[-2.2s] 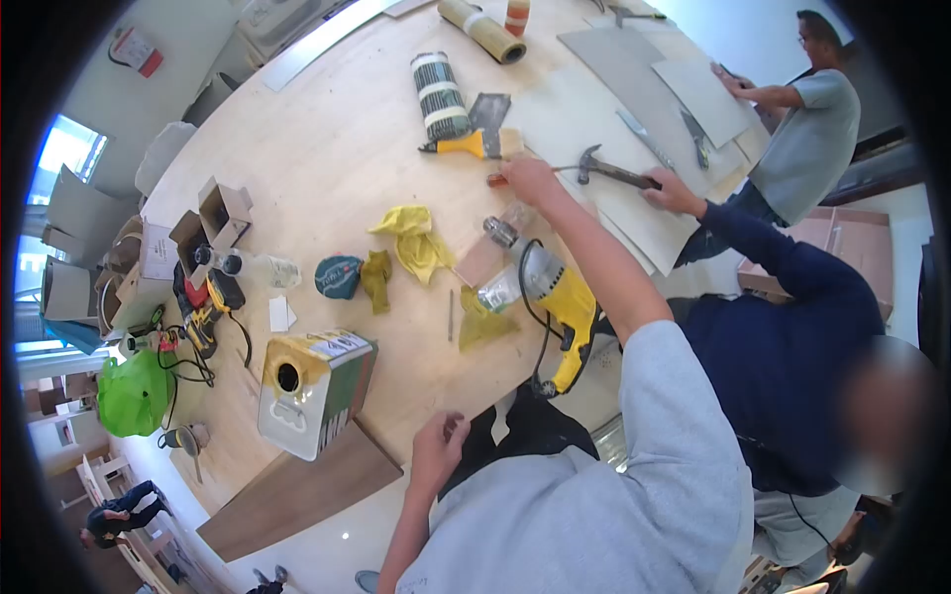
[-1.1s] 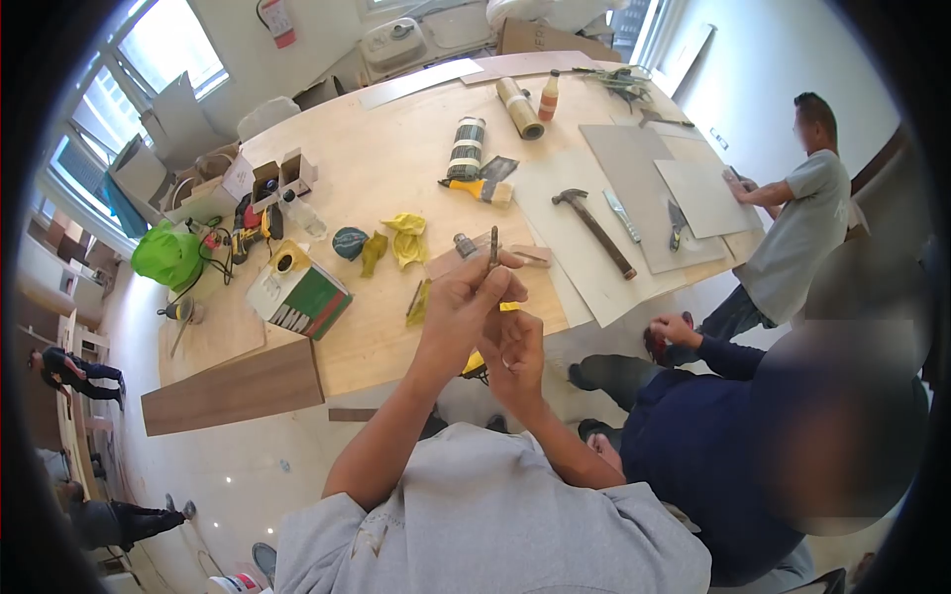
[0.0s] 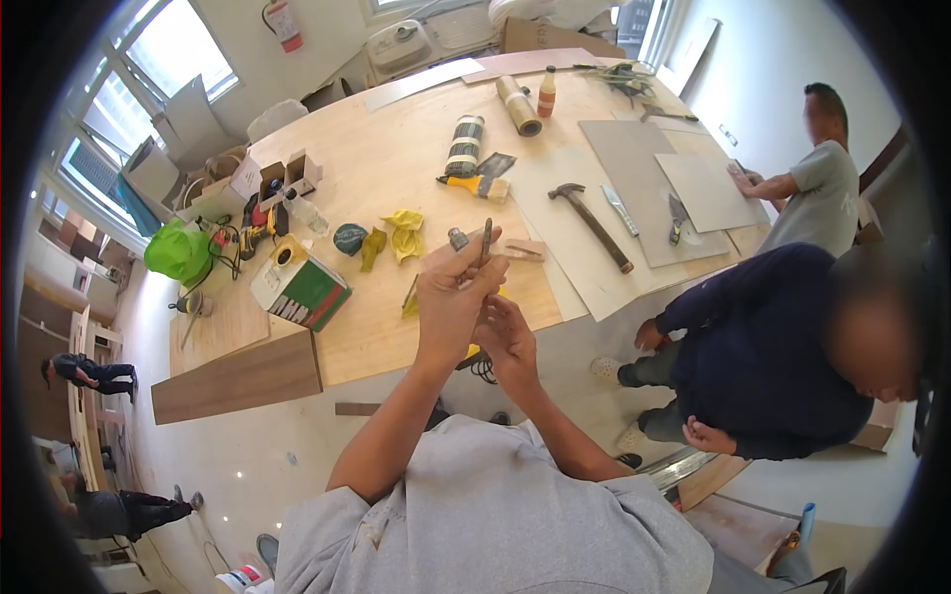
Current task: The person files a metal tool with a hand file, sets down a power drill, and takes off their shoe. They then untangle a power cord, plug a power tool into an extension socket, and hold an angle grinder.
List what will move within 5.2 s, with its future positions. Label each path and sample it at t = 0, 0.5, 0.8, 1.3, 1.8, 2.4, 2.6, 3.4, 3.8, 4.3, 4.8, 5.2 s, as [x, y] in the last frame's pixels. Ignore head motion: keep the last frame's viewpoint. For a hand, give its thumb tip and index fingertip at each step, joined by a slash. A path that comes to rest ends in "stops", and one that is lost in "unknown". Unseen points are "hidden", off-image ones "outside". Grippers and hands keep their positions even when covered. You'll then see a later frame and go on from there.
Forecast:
orange-handled screwdriver: [483, 264] [406, 382] [392, 374] [380, 361] [442, 393] [439, 276] [504, 225] [563, 189] [557, 189] [546, 180] [399, 339] [369, 387]
hand file with yellow and black handle: [673, 116] [673, 116] [673, 116] [673, 116] [673, 116] [673, 116] [673, 116] [673, 116] [658, 116] [632, 113] [568, 111] [403, 404]
left hand: [498, 259]/[488, 233] [396, 321]/[401, 353] [385, 319]/[386, 353] [374, 308]/[381, 327] [419, 362]/[426, 356] [429, 241]/[439, 244] [485, 193]/[490, 194] [570, 187]/[568, 196] [563, 186]/[561, 193] [552, 173]/[552, 179] [382, 309]/[402, 314] [366, 380]/[380, 389]
right hand: [480, 328]/[482, 298] [472, 385]/[470, 381] [464, 365]/[465, 361] [446, 317]/[446, 313] [521, 273]/[528, 288] [570, 189]/[571, 192] [617, 141]/[614, 148] [657, 125]/[660, 116] [666, 125]/[659, 118] [684, 84]/[690, 82] [582, 66]/[576, 71] [400, 392]/[408, 403]

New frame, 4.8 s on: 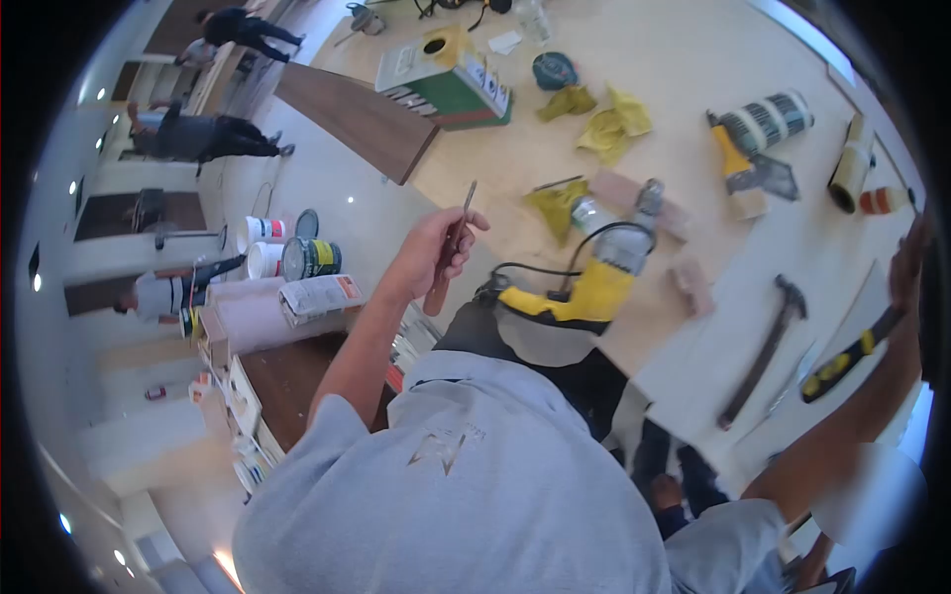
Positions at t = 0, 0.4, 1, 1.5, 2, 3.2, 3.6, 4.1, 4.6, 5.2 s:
orange-handled screwdriver: [449, 252] [434, 227] [442, 228] [441, 229] [444, 224] [445, 219] [447, 219] [448, 219] [434, 234] [433, 235]
hand file with yellow and black handle: [889, 319] [416, 294] [434, 240] [436, 242] [431, 246] [435, 236] [428, 244] [438, 230] [433, 244] [428, 241]
left hand: [464, 205]/[484, 227] [434, 220]/[441, 237] [439, 220]/[455, 227] [438, 221]/[453, 231] [439, 220]/[454, 230] [439, 219]/[455, 227] [441, 219]/[456, 228] [442, 220]/[457, 225] [439, 218]/[445, 233] [439, 216]/[441, 234]

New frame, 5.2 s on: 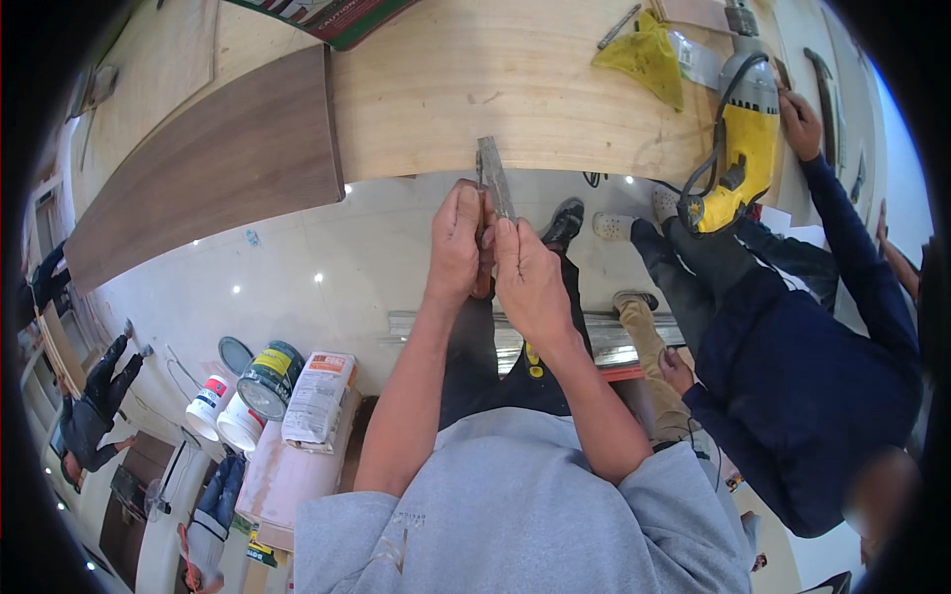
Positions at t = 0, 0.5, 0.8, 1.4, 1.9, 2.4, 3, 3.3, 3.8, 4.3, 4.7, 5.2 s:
hand file with yellow and black handle: [508, 238] [505, 225] [504, 230] [533, 300] [516, 242] [507, 254] [506, 254] [505, 253] [502, 222] [500, 222] [502, 204] [539, 270]
left hand: [467, 186]/[488, 211] [471, 183]/[488, 203] [472, 185]/[489, 205] [476, 183]/[484, 200] [473, 180]/[490, 191] [471, 178]/[487, 194] [472, 178]/[490, 186] [471, 177]/[487, 191] stops
right hand: [505, 222]/[500, 248] [496, 211]/[500, 232] [496, 222]/[499, 226] [529, 271]/[526, 286] [510, 228]/[522, 171] [507, 245]/[513, 183] [499, 242]/[512, 169] [499, 233]/[509, 166] [499, 215]/[507, 150] [497, 208]/[499, 143] [499, 185]/[508, 125] [533, 268]/[546, 218]

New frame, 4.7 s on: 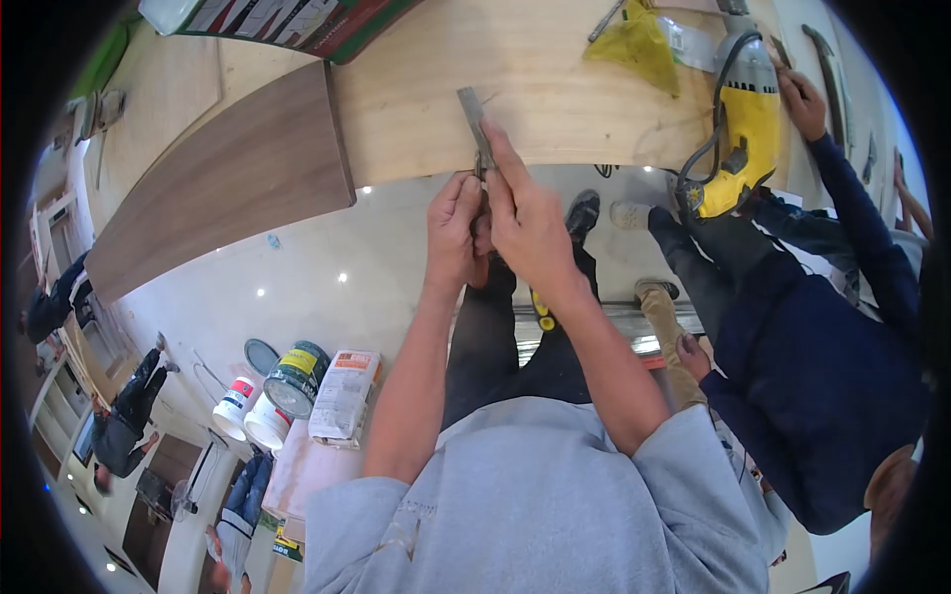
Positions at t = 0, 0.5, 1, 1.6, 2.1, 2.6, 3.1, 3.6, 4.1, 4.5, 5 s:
orange-handled screwdriver: [480, 226] [482, 217] [484, 218] [488, 224] [484, 176] [486, 182] [483, 175] [484, 174] [484, 177] [479, 258] [495, 340]
hand file with yellow and black handle: [504, 200] [544, 261] [514, 233] [506, 236] [509, 253] [514, 236] [510, 242] [515, 258] [511, 247] [557, 271] [574, 309]
left hand: [473, 178]/[491, 190] [472, 178]/[490, 190] [474, 181]/[495, 184] [481, 181]/[495, 173] [480, 181]/[500, 179] [480, 183]/[501, 181] [483, 182]/[500, 186] [483, 181]/[500, 187] [480, 177]/[497, 182] [473, 219]/[497, 244] [514, 351]/[535, 306]
right hand: [499, 183]/[504, 124] [539, 260]/[549, 211] [511, 222]/[523, 167] [506, 228]/[511, 173] [512, 250]/[520, 192] [511, 232]/[524, 176] [510, 231]/[514, 168] [515, 242]/[523, 178] [507, 237]/[514, 173] [531, 261]/[559, 212] [537, 393]/[544, 380]

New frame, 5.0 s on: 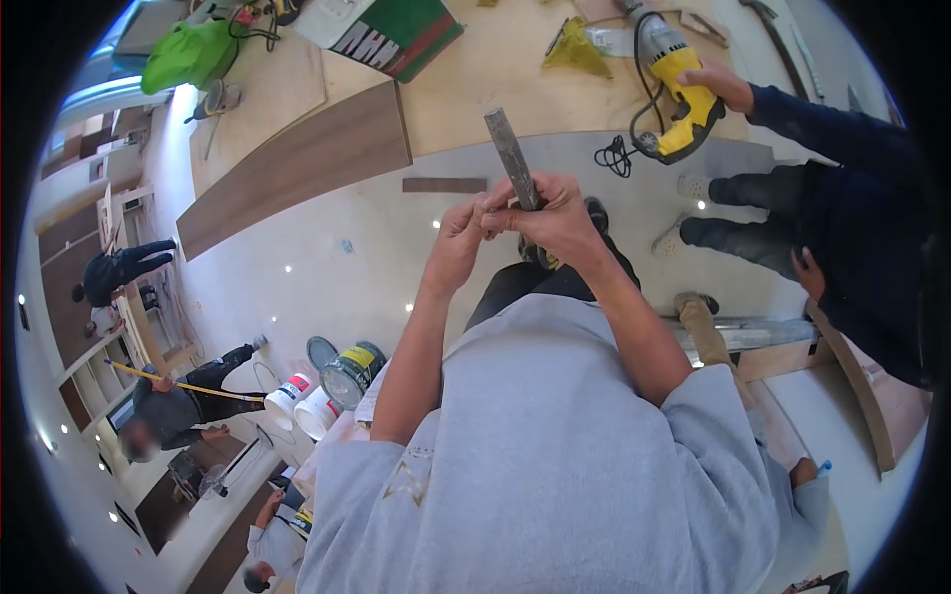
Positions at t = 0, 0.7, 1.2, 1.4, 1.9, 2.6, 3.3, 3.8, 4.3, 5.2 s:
orange-handled screwdriver: [484, 226] [522, 207] [490, 230] [488, 222] [483, 205] [479, 29] [460, 42] stops
hand file with yellow and black handle: [525, 190] [570, 168] [552, 157] [525, 186] [540, 137] [494, 66] stops
yellow corded power drill: [682, 77] [682, 77] [682, 77] [682, 77] [682, 77] [682, 77] [682, 77] [682, 77] [676, 51] [642, 63]
left hand: [484, 208]/[504, 194] [536, 193]/[546, 216] [484, 216]/[513, 232] [471, 204]/[500, 220] [478, 188]/[483, 216] [490, 21]/outside [487, 171]/[501, 147] [604, 150]/[610, 138] [685, 27]/[612, 10] [658, 36]/[608, 25]
right hand: [488, 215]/[490, 203] [559, 193]/[571, 181] [527, 194]/[529, 186] [503, 226]/[493, 207] [497, 123]/[506, 131] [545, 47]/[544, 48] [622, 288]/[620, 290] [631, 349]/[636, 337] [682, 340]/[672, 330] [742, 286]/[740, 282]

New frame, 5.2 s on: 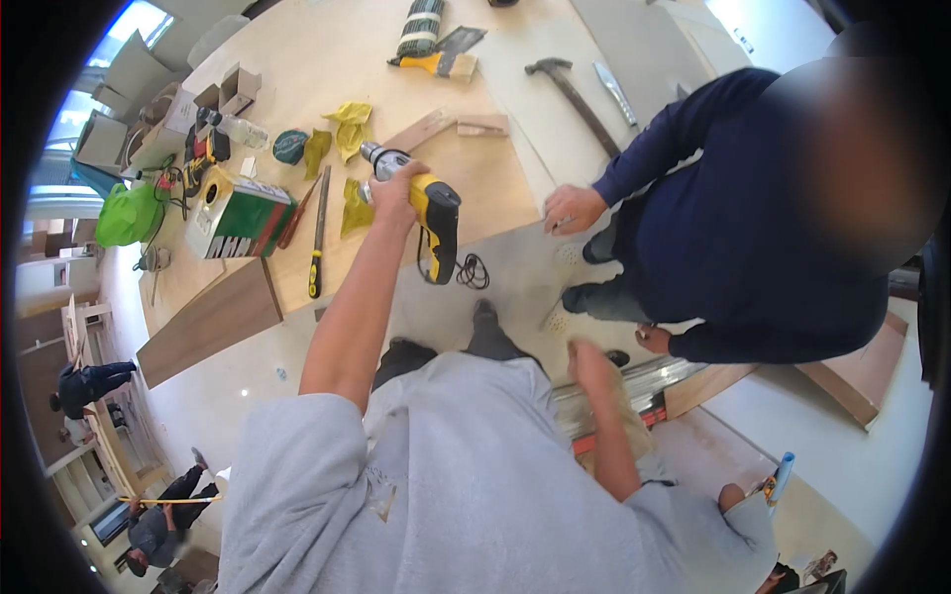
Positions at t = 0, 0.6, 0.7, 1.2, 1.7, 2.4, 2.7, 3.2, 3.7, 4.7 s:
yellow corded power drill: [422, 193] [321, 353] [299, 376] [243, 406] [217, 445] [234, 457] [265, 488] [243, 485] [227, 529] [183, 508]
left hand: [419, 168]/[390, 169] [290, 352]/[326, 286] [266, 384]/[286, 287] [237, 402]/[214, 365] [186, 442]/[195, 417] [210, 460]/[214, 444] [239, 485]/[245, 469] [229, 494]/[231, 483] [216, 528]/[215, 529] [172, 511]/[175, 513]
right hand: [572, 351]/[572, 347] [416, 308]/[415, 290] [378, 292]/[379, 276] [387, 325]/[397, 321] [345, 414]/[337, 405] [321, 472]/[323, 472] [290, 389]/[305, 371] [317, 484]/[316, 480] [206, 532]/[213, 533] [166, 506]/[171, 505]

